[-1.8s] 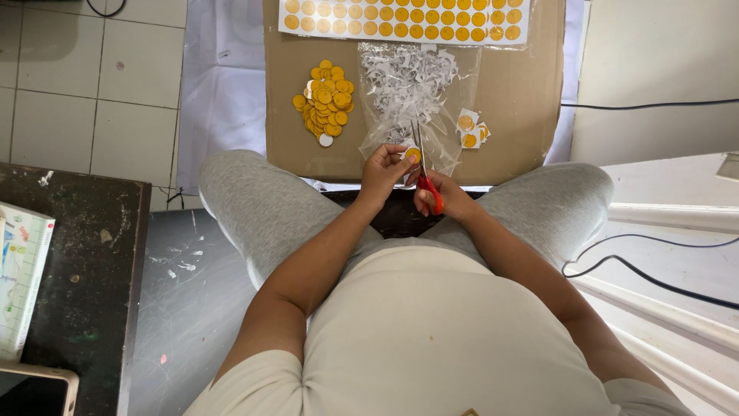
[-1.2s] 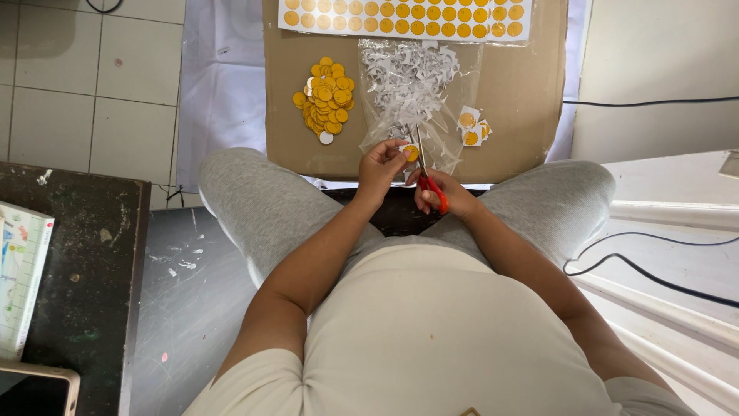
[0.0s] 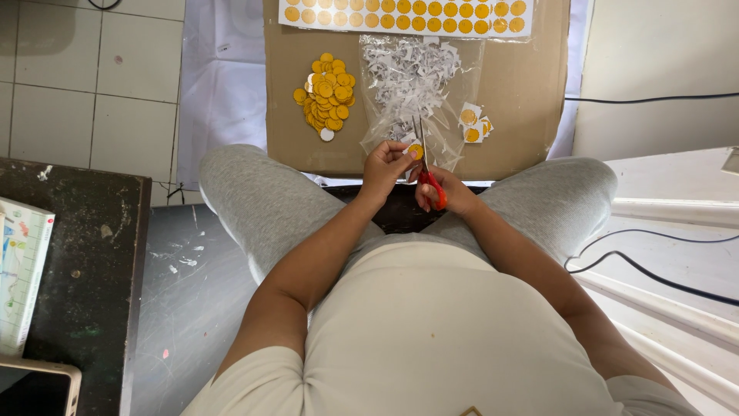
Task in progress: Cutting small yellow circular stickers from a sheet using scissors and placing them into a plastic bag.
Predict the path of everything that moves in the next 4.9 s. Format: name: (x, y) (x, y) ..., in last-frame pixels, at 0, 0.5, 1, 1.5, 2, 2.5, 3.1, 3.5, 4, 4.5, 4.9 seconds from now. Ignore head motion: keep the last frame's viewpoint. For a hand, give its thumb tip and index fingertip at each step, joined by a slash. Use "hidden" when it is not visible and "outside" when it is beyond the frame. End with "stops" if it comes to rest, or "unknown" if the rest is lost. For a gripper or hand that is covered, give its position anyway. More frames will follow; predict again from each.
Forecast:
left hand: (413, 152)/(407, 146) (404, 145)/(400, 137) (407, 147)/(404, 138) (408, 149)/(405, 138) (407, 148)/(404, 139) (413, 150)/(407, 143) (414, 153)/(404, 143) (408, 149)/(402, 139) (408, 148)/(403, 136) stops

